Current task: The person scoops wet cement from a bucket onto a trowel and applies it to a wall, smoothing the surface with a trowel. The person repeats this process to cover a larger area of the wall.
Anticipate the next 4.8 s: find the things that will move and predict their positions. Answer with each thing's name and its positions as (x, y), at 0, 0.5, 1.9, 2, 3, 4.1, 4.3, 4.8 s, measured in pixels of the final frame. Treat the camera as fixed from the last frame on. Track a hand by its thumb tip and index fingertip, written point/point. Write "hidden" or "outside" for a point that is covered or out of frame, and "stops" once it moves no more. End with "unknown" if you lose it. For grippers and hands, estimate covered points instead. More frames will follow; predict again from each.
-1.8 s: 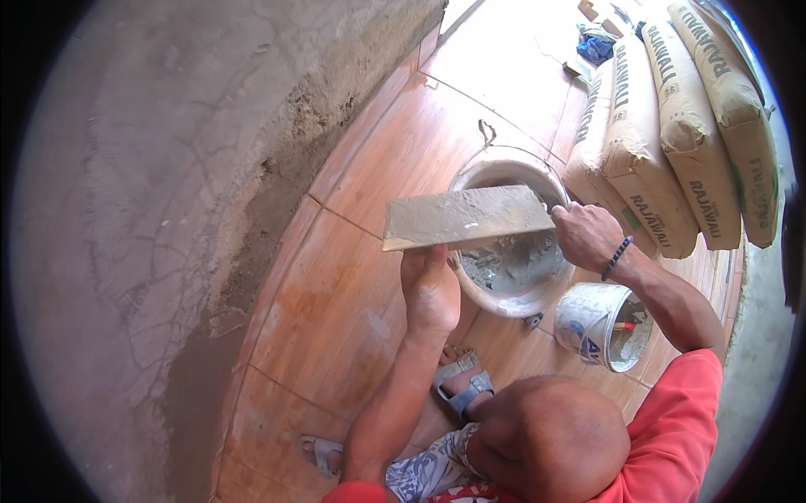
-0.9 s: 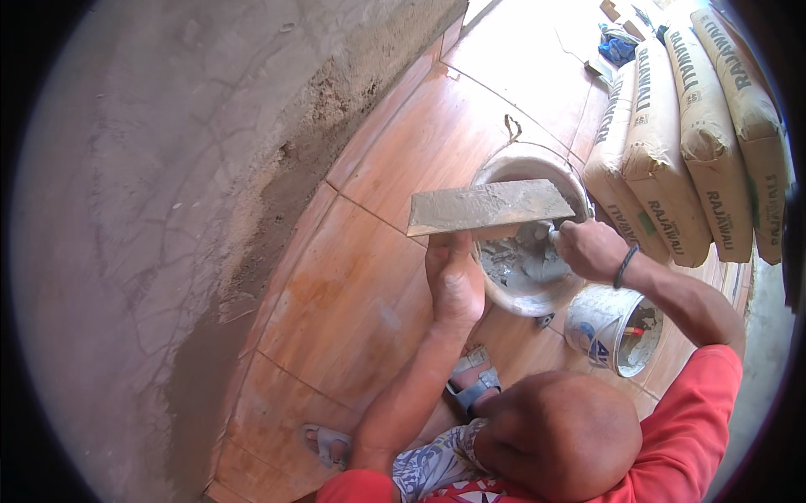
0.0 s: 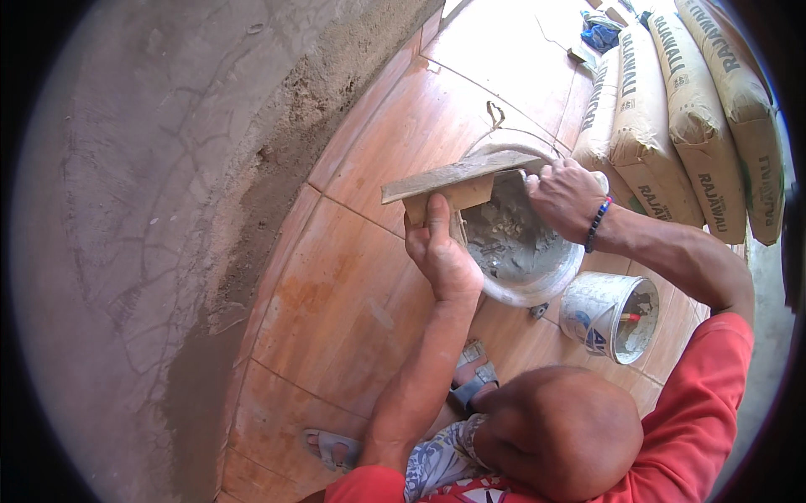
rectangular wooden plastering float: (456, 180) (457, 184) (446, 197) (446, 199) (425, 242) (438, 300) (397, 290) (421, 292)
metal trowel with wooden handle: (523, 179) (535, 233) (555, 246) (556, 248) (566, 258) (504, 290) (496, 282) (493, 278)
left hand: (437, 197)/(429, 186) (432, 205)/(429, 187) (422, 223)/(411, 191) (421, 226)/(411, 191) (393, 236)/(417, 212) (392, 281)/(427, 246) (373, 267)/(408, 229) (372, 269)/(405, 227)
right hand: (545, 197)/(549, 191) (570, 255)/(565, 243) (583, 282)/(574, 270) (585, 284)/(575, 272) (602, 306)/(583, 284) (491, 287)/(497, 262) (490, 294)/(497, 273) (574, 325)/(525, 327)

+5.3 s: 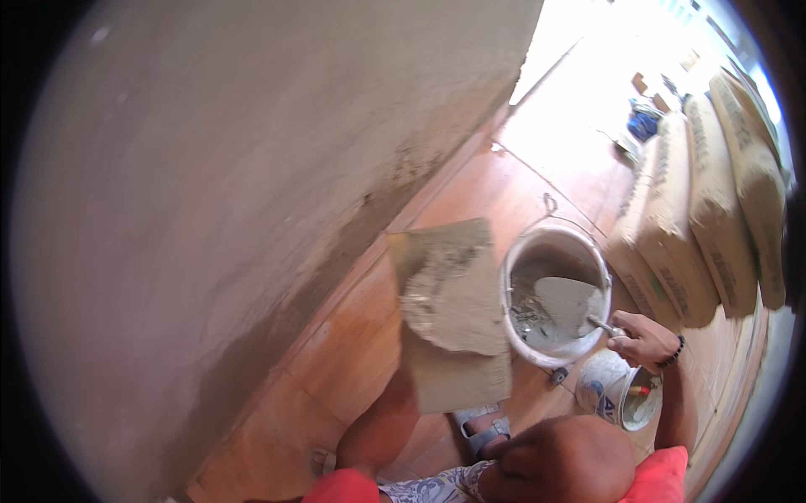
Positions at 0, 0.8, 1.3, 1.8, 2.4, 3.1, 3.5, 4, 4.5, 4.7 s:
rectangular wooden plastering float: (451, 314) (466, 313) (428, 321) (371, 313) (355, 295) (329, 289) (400, 304) (347, 302) (408, 305) (401, 292)
metal trowel with wooden handle: (589, 318) (571, 305) stops
left hand: (435, 304)/(462, 274) (406, 341)/(441, 297) (393, 358)/(371, 323) (362, 341)/(342, 324) (346, 319)/(337, 311) (322, 312)/(319, 309) (373, 370)/(343, 358) unknown
right hand: (612, 348)/(611, 346) (492, 372)/(493, 341) (453, 337)/(456, 303) (388, 314)/(379, 289) (362, 296)/(359, 286) (345, 281)/(343, 278) (412, 311)/(399, 289) (352, 307)/(349, 278) (416, 326)/(395, 298) (413, 302)/(401, 280)

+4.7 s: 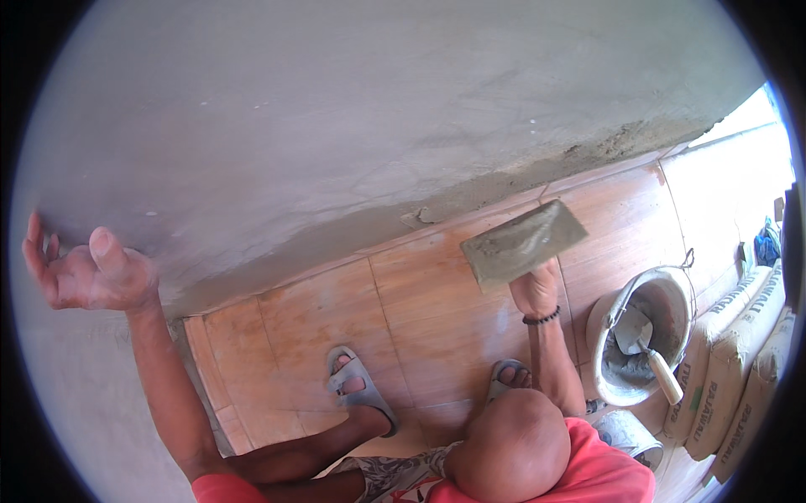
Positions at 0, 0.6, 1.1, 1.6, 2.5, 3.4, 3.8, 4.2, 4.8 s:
rectangular wooden plastering float: (524, 244) (503, 193) (519, 236) (490, 196) (449, 223) (454, 226) (565, 241) (542, 220) (537, 175)
right hand: (532, 260)/(529, 232) (514, 193)/(519, 183) (527, 243)/(534, 217) (501, 203)/(517, 174) (456, 223)/(465, 210) (458, 236)/(470, 209) (578, 273)/(545, 219) (548, 229)/(550, 207) (558, 180)/(564, 168)

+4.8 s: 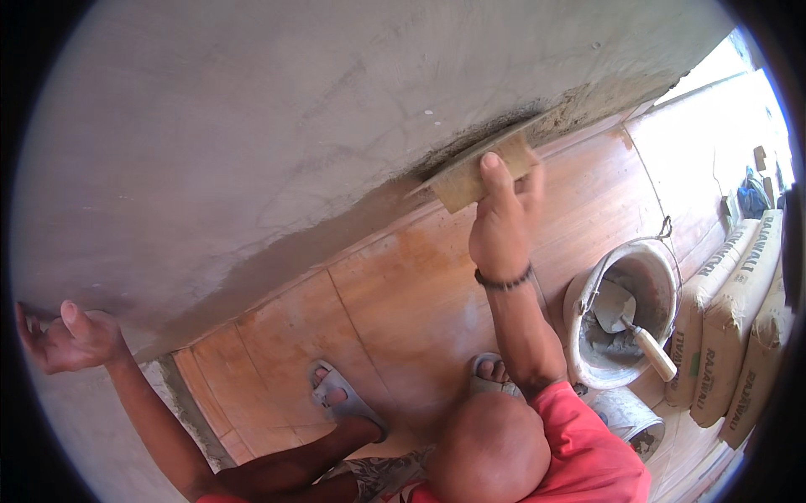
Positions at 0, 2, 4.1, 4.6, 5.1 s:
rectangular wooden plastering float: (480, 162) (470, 196) (477, 222) (505, 201) (503, 151)
right hand: (502, 166)/(512, 150) (482, 230)/(490, 197) (482, 264)/(456, 213) (523, 209)/(516, 180) (516, 155)/(529, 142)

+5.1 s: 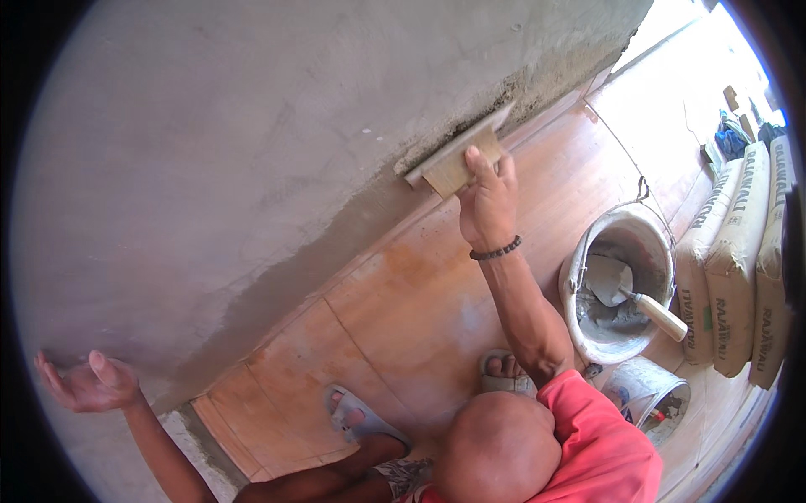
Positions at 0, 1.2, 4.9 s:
rectangular wooden plastering float: (461, 152) (511, 176) (416, 263)
left hand: (79, 349)/(47, 365) (80, 357)/(60, 367) (85, 331)/(59, 335)
right hand: (473, 153)/(485, 138) (515, 207)/(517, 161) (438, 274)/(419, 238)

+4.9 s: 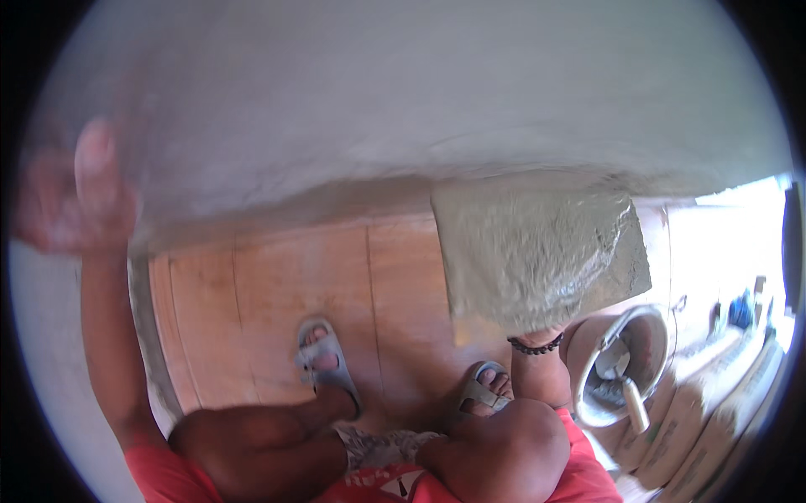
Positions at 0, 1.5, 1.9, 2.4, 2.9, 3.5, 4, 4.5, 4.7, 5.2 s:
rectangular wooden plastering float: (539, 258) (670, 235) (582, 287) (599, 316) (590, 323) (571, 296) (604, 311) (606, 306) (611, 311) (617, 298)
metal trowel with wooden handle: (622, 376) (622, 376) (622, 376) (622, 376) (622, 374) (632, 394) (652, 374) (626, 379) (624, 382) (620, 383)
right hand: (554, 279)/(554, 238) (666, 272)/(669, 217) (548, 313)/(570, 284) (610, 352)/(608, 319) (634, 410)/(647, 392) (640, 426)/(647, 416) (656, 401)/(662, 391) (630, 409)/(631, 397) (626, 409)/(630, 397) (624, 413)/(629, 396)

